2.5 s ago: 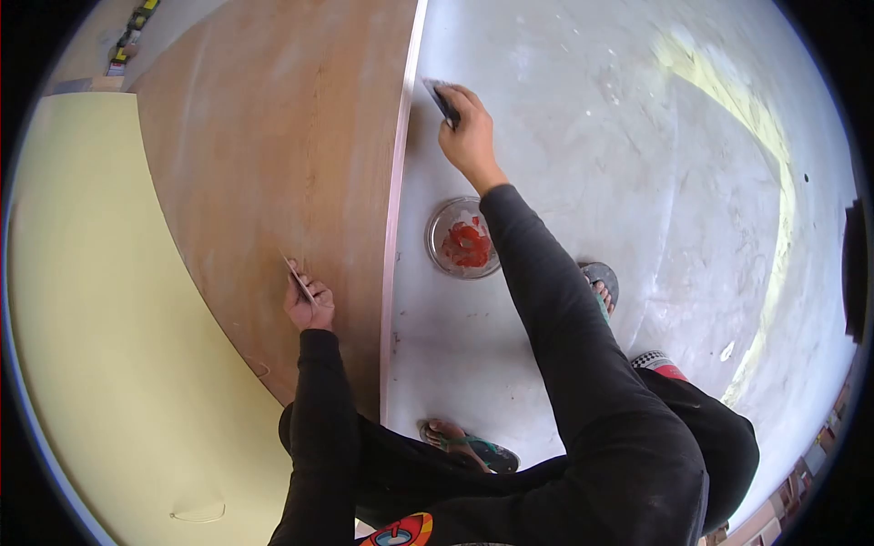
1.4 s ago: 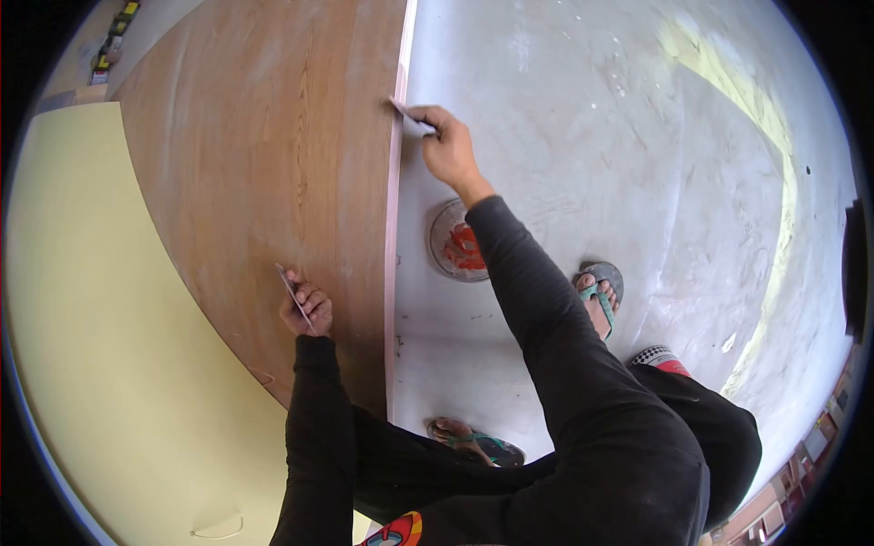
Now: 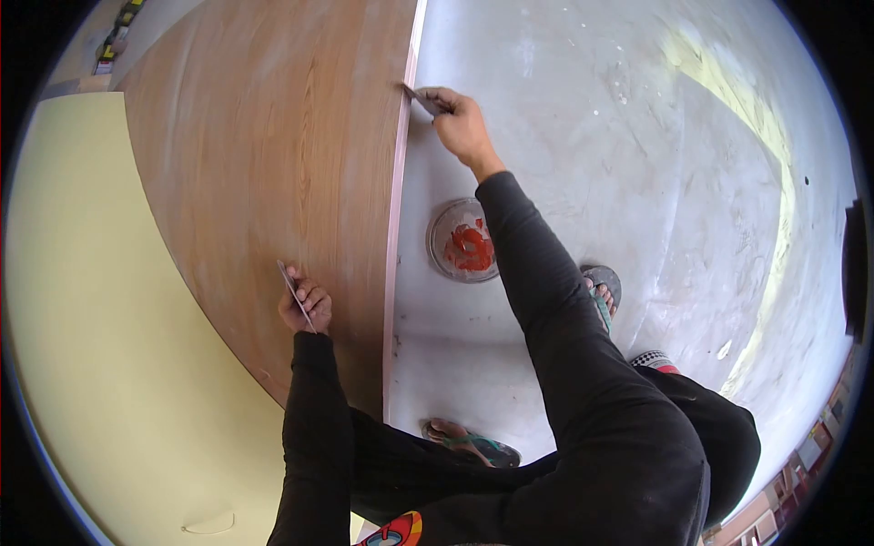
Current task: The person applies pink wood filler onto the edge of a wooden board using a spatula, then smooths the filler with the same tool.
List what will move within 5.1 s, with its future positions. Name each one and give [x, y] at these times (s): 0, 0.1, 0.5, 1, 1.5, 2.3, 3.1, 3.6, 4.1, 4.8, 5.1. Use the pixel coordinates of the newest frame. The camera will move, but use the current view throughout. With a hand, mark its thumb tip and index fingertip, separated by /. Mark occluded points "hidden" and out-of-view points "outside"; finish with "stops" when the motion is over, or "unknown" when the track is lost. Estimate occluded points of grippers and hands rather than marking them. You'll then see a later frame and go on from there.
dark-edged metal putty scraper: [425, 101] [420, 133] [376, 238] [393, 208] [439, 138] [431, 76] [445, 39] [453, 27] [426, 82] [339, 294] [397, 220]
plain metal putty scraper: [296, 295] [298, 292] [344, 241] [306, 245] [259, 203] [302, 252] [301, 252] [303, 254] [304, 254] [347, 204] [333, 216]
left hand: [283, 288]/[289, 267] [281, 286]/[289, 266] [312, 242]/[328, 224] [276, 259]/[268, 234] [240, 219]/[240, 197] [289, 246]/[295, 226] [293, 249]/[298, 230] [291, 245]/[298, 228] [292, 249]/[299, 226] [328, 219]/[349, 183] [293, 236]/[298, 191]
right hand: [443, 120]/[418, 96] [441, 151]/[415, 126] [426, 255]/[372, 238] [437, 228]/[390, 204] [466, 157]/[425, 123] [447, 93]/[430, 63] [457, 55]/[444, 29] [465, 49]/[448, 19] [445, 99]/[420, 74] [481, 301]/[318, 332] [511, 247]/[382, 258]

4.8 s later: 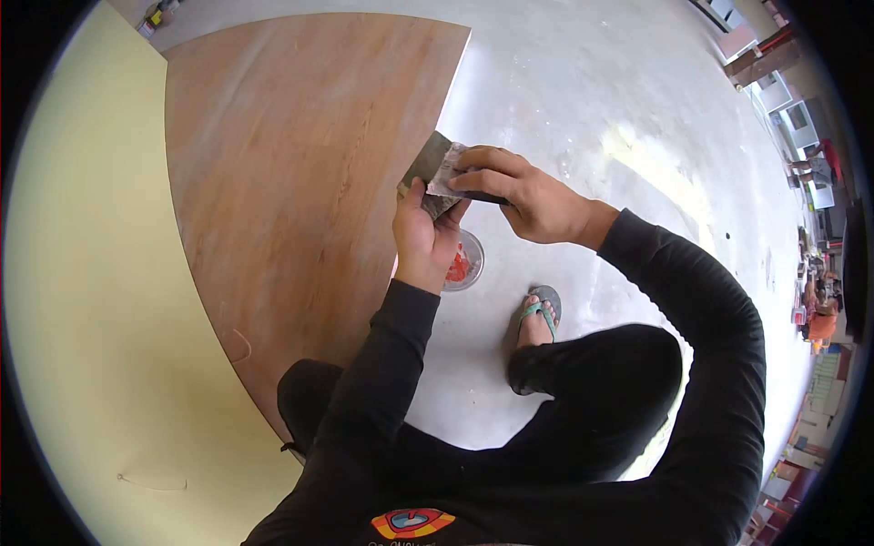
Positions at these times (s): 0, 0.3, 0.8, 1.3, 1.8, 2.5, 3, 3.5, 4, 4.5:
dark-edged metal putty scraper: [460, 176] [477, 166] [514, 132] [502, 157] [490, 131] [458, 97] [463, 92] [479, 102] [467, 106] [460, 105]
plain metal putty scraper: [427, 173] [428, 171] [424, 149] [451, 145] [454, 138] [346, 203] [349, 207] stops
left hand: [414, 178]/[432, 163] [406, 172]/[408, 156] [402, 146]/[411, 133] [440, 145]/[438, 134] [450, 135]/[441, 131] [335, 204]/[345, 188] [340, 201]/[348, 187] stops
right hand: [510, 194]/[455, 182] [515, 190]/[473, 174] [530, 125]/[513, 124] [516, 150]/[505, 148] [515, 153]/[488, 135] [463, 109]/[462, 89] [471, 105]/[465, 88] [480, 112]/[475, 95] [472, 115]/[465, 96] [473, 114]/[463, 97]

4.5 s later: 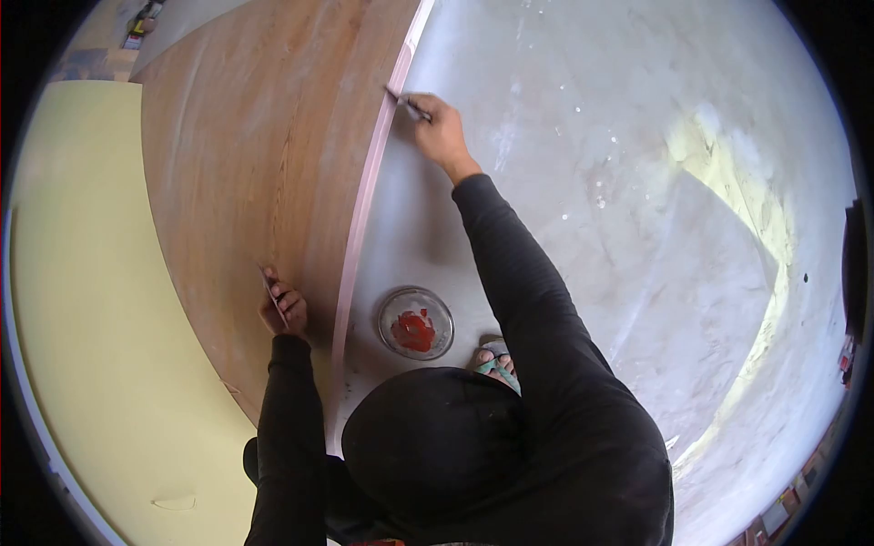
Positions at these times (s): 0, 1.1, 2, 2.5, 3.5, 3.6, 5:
dark-edged metal putty scraper: [408, 105] [391, 181] [441, 43] [426, 92] [422, 63] [425, 101] [429, 94]
plain metal putty scraper: [273, 296] [321, 144] [278, 203] [278, 206] [280, 209] [281, 209] [274, 122]
left hand: [263, 289]/[265, 272] [311, 161]/[292, 146] [274, 200]/[278, 180] [275, 200]/[280, 179] [273, 202]/[279, 182] [274, 202]/[278, 182] [249, 132]/[262, 115]
right hand: [432, 115]/[411, 89] [428, 207]/[383, 187] [451, 64]/[439, 33] [443, 109]/[418, 83] [439, 83]/[418, 59] [442, 110]/[414, 89] [461, 114]/[410, 86]

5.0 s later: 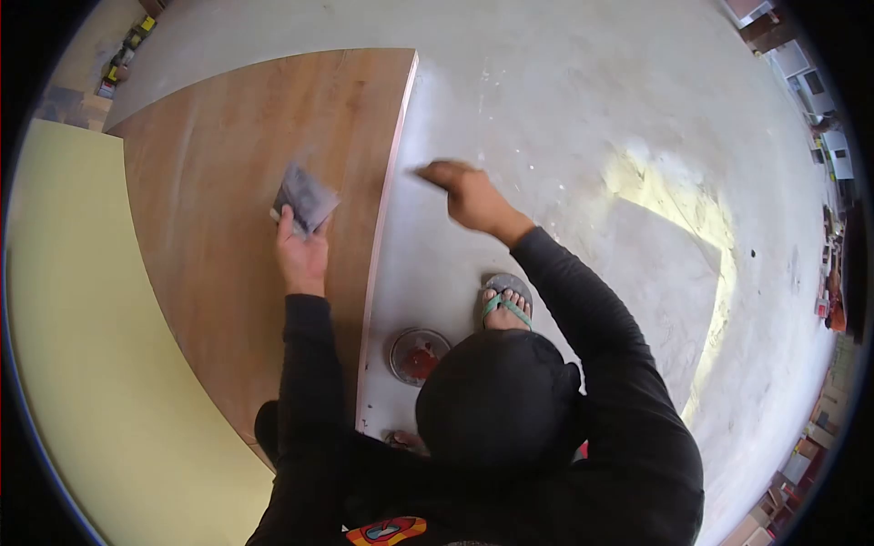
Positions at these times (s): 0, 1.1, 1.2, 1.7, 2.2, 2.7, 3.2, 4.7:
dark-edged metal putty scraper: [430, 177] [416, 103] [414, 122] [419, 98] [420, 85] [422, 143] [433, 120] [416, 112]
plain metal putty scraper: [305, 198] [298, 242] [297, 243] [298, 243] [296, 243] [357, 193] [369, 132] [309, 231]
left hand: [284, 206]/[292, 191] [293, 242]/[296, 223] [294, 247]/[295, 224] [293, 242]/[296, 223] [293, 243]/[297, 222] [340, 188]/[342, 179] [350, 131]/[344, 125] [301, 229]/[307, 210]
right hand: [453, 191]/[417, 172] [429, 120]/[415, 98] [428, 138]/[413, 118] [425, 111]/[420, 92] [434, 102]/[420, 83] [444, 162]/[424, 137] [458, 140]/[433, 116] [432, 129]/[413, 109]

